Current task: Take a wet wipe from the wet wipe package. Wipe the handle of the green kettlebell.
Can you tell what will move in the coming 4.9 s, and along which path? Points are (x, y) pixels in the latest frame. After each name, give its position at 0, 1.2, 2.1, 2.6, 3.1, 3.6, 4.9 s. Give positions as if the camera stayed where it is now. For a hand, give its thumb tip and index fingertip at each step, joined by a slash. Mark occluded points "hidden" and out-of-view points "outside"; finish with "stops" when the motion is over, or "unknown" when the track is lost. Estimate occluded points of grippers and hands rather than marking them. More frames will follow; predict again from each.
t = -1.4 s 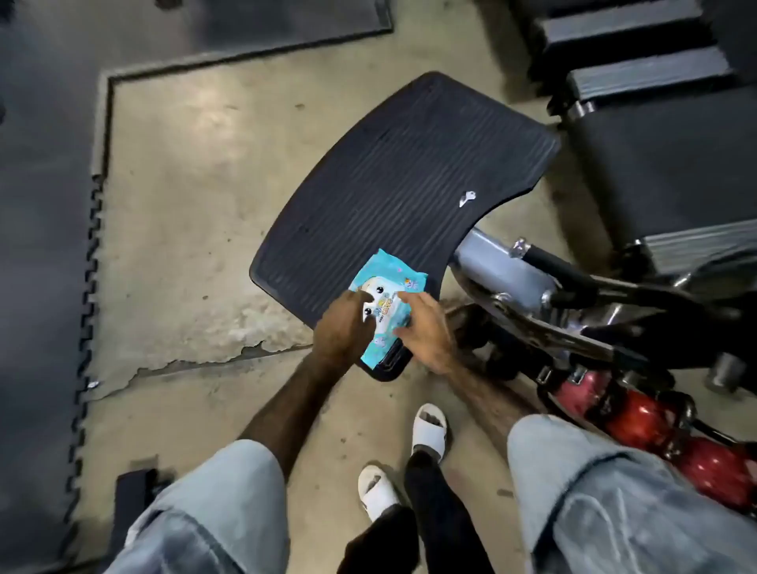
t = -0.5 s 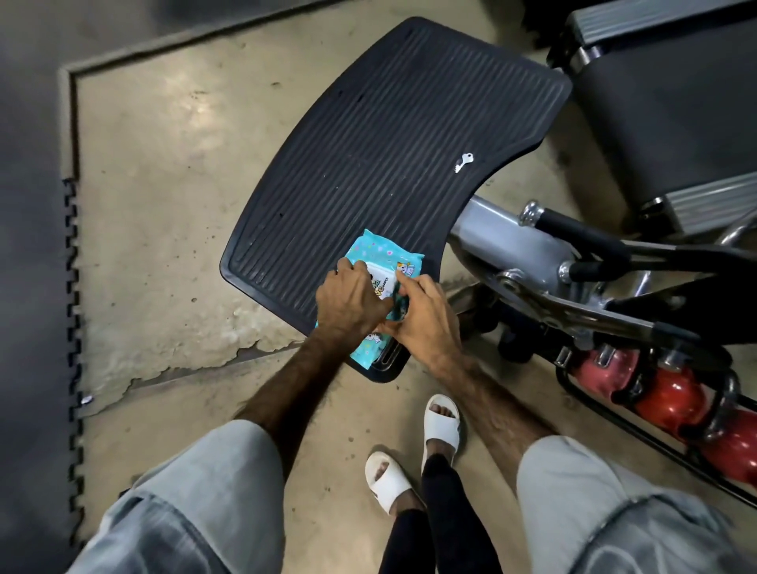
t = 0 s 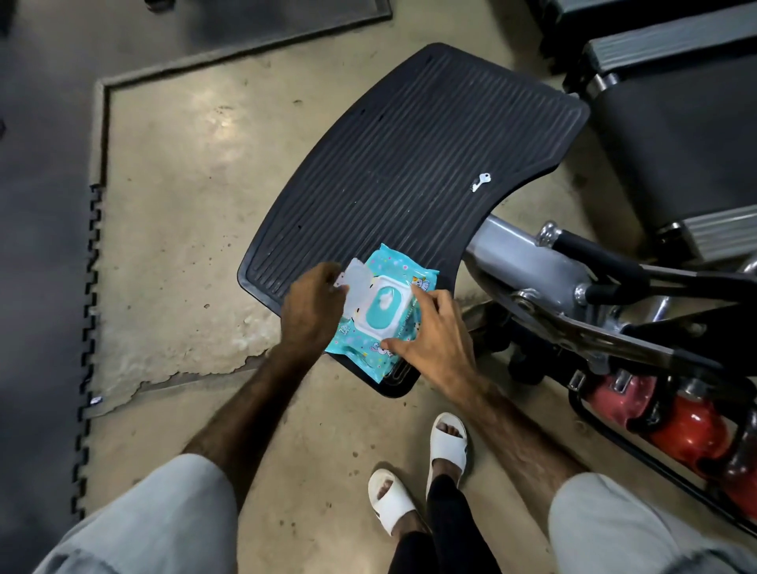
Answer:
white wet wipe: hidden hidden (379, 291) (376, 274) (404, 304) hidden hidden
left hand: (345, 286)/(339, 270) (378, 287)/(370, 286) (389, 291)/(366, 293) (363, 251)/(366, 263) (394, 274)/(398, 280) unknown
right hand: (382, 344)/(415, 284) (372, 340)/(402, 277) (374, 339)/(404, 277) (373, 336)/(403, 279) (411, 286)/(403, 287) unknown

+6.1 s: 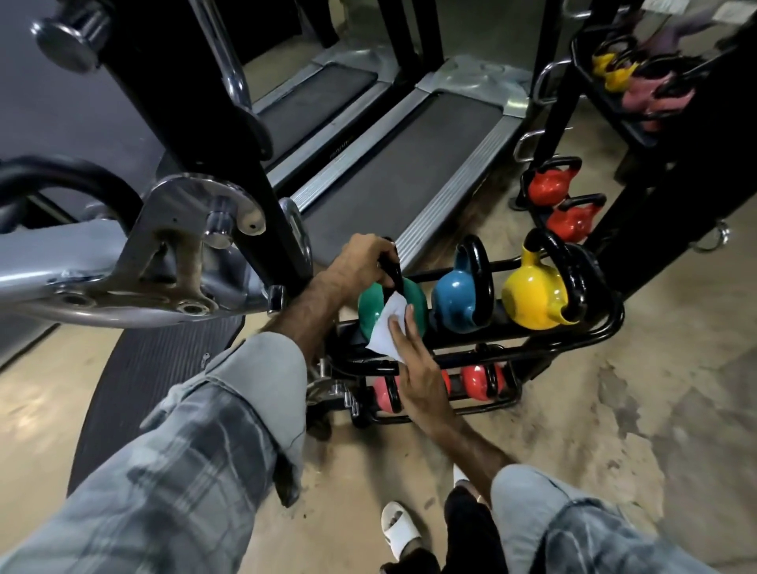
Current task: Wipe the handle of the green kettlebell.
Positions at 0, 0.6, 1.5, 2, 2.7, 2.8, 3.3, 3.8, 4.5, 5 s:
white wet wipe: (388, 327) (390, 318) (395, 305) (387, 302) (396, 336) (394, 321) (397, 298) (385, 293) (386, 302) (390, 312)
left hand: (385, 288)/(394, 264) (387, 275)/(394, 260) (378, 273)/(393, 263) (383, 271)/(394, 262) (380, 274)/(390, 258) (380, 273)/(390, 259) (383, 273)/(392, 258) (386, 304)/(383, 290) (383, 301)/(393, 322) (388, 316)/(391, 312)
right hand: (403, 349)/(393, 315) (419, 335)/(384, 312) (435, 356)/(395, 314) (403, 313)/(397, 295) (403, 350)/(406, 346) (398, 336)/(401, 330) (404, 296)/(403, 296) (386, 317)/(390, 292) (403, 316)/(399, 283) (404, 315)/(400, 286)

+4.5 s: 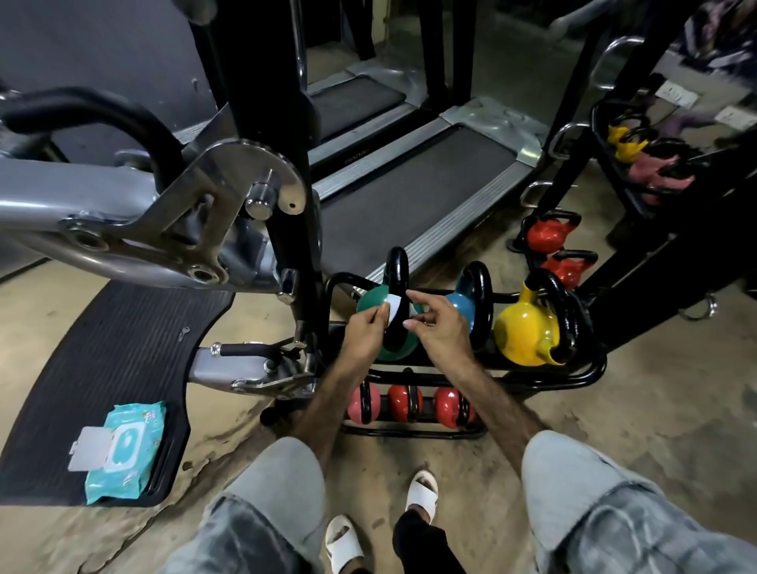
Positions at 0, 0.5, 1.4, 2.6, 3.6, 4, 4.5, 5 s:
white wet wipe: (392, 308) (393, 317) (403, 264) (414, 285) (404, 246) (393, 246) (379, 256) (397, 245)
left hand: (388, 305)/(394, 328) (391, 321)/(394, 318) (406, 280)/(408, 278) (410, 293)/(401, 264) (400, 277)/(398, 254) (407, 271)/(393, 275) (417, 271)/(398, 276) (410, 274)/(392, 260)
right hand: (405, 324)/(408, 292) (407, 324)/(408, 294) (411, 316)/(429, 266) (414, 286)/(413, 285) (409, 251)/(403, 243) (415, 259)/(394, 249) (406, 247)/(392, 255) (402, 249)/(399, 244)

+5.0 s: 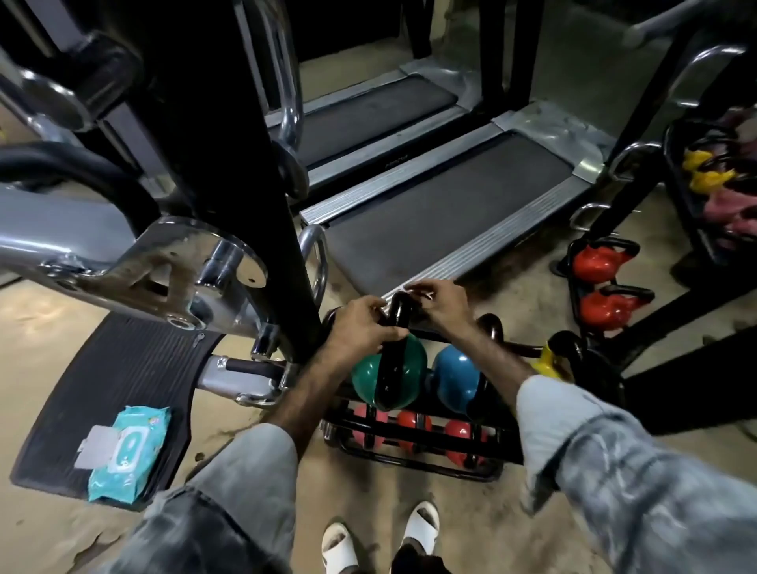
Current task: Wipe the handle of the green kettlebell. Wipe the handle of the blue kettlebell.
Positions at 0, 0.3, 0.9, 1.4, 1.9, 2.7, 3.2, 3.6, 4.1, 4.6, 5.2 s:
white wet wipe: (402, 291) (416, 311) (405, 290) (399, 292) (386, 296) (382, 313) (382, 314) (384, 326) (388, 346) (510, 393) (492, 414)
left hand: (407, 334)/(392, 312) (405, 333)/(415, 301) (408, 333)/(407, 300) (405, 294)/(397, 286) (391, 295)/(390, 299) (395, 324)/(395, 317) (397, 329)/(399, 314) (389, 320)/(389, 313) (381, 349)/(381, 340) (465, 380)/(484, 373) (496, 383)/(511, 357)
right hand: (408, 297)/(405, 290) (405, 307)/(408, 307) (409, 294)/(407, 288) (398, 297)/(413, 275) (394, 323)/(403, 297) (396, 323)/(401, 296) (394, 324)/(398, 297) (394, 324)/(400, 301) (408, 362)/(408, 335) (523, 409)/(525, 401) (484, 417)/(490, 405)

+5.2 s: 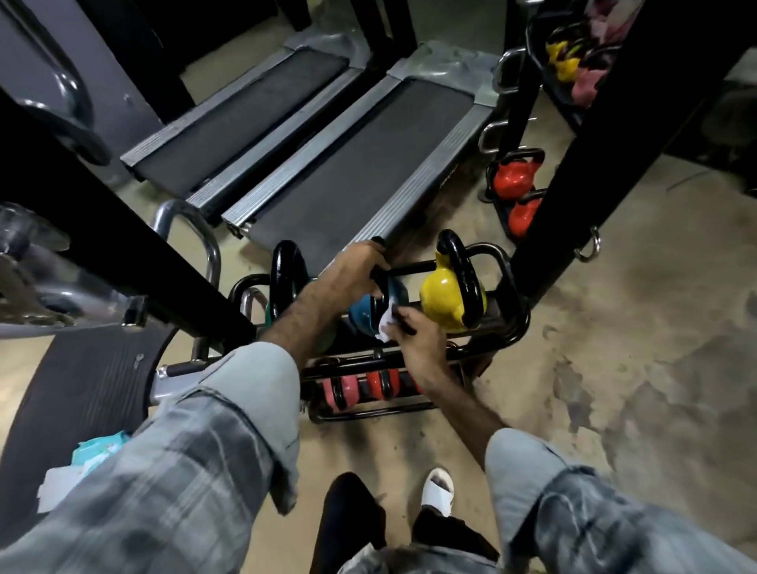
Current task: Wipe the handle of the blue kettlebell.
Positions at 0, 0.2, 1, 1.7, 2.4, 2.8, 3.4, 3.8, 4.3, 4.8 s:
white wet wipe: (388, 321) (389, 315) (388, 289) (388, 319) (362, 325) (369, 329) (372, 326) (377, 289) (385, 273) (394, 281)
left hand: (377, 290)/(387, 264) (379, 293)/(388, 266) (375, 293)/(384, 261) (377, 292)/(382, 261) (388, 340)/(374, 323) (387, 337)/(376, 318) (385, 337)/(373, 315) (353, 314)/(360, 292) (375, 296)/(367, 273) (376, 293)/(367, 275)
right hand: (381, 325)/(385, 314) (386, 316)/(386, 306) (388, 294)/(394, 284) (389, 324)/(395, 313) (371, 327)/(377, 319) (367, 328)/(374, 321) (374, 317)/(372, 321) (383, 292)/(380, 287) (392, 280)/(388, 274) (391, 298)/(384, 289)

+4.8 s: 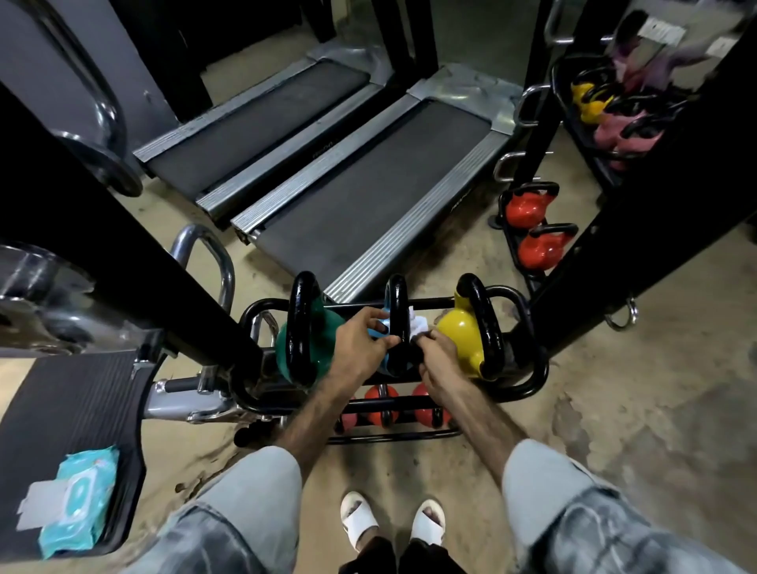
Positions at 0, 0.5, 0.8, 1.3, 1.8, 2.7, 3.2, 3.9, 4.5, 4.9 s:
white wet wipe: (414, 324) (395, 320) (384, 300) (389, 298) (390, 291) (398, 272) hidden hidden (409, 272) (411, 294)
left hand: (396, 338)/(387, 317) (399, 338)/(388, 328) (399, 338)/(377, 330) (398, 298)/(397, 298) (392, 284)/(394, 298) (406, 285)/(405, 283) (410, 278)/(407, 279) (406, 285)/(400, 286) (413, 250)/(406, 264) (404, 299)/(399, 277)
right hand: (409, 341)/(403, 333) (396, 325)/(397, 321) (390, 298)/(393, 299) (396, 327)/(396, 285) (387, 323)/(406, 289) (391, 326)/(405, 301) (389, 327)/(411, 307) (389, 326)/(409, 306) (412, 277)/(412, 266) (402, 288)/(401, 294)

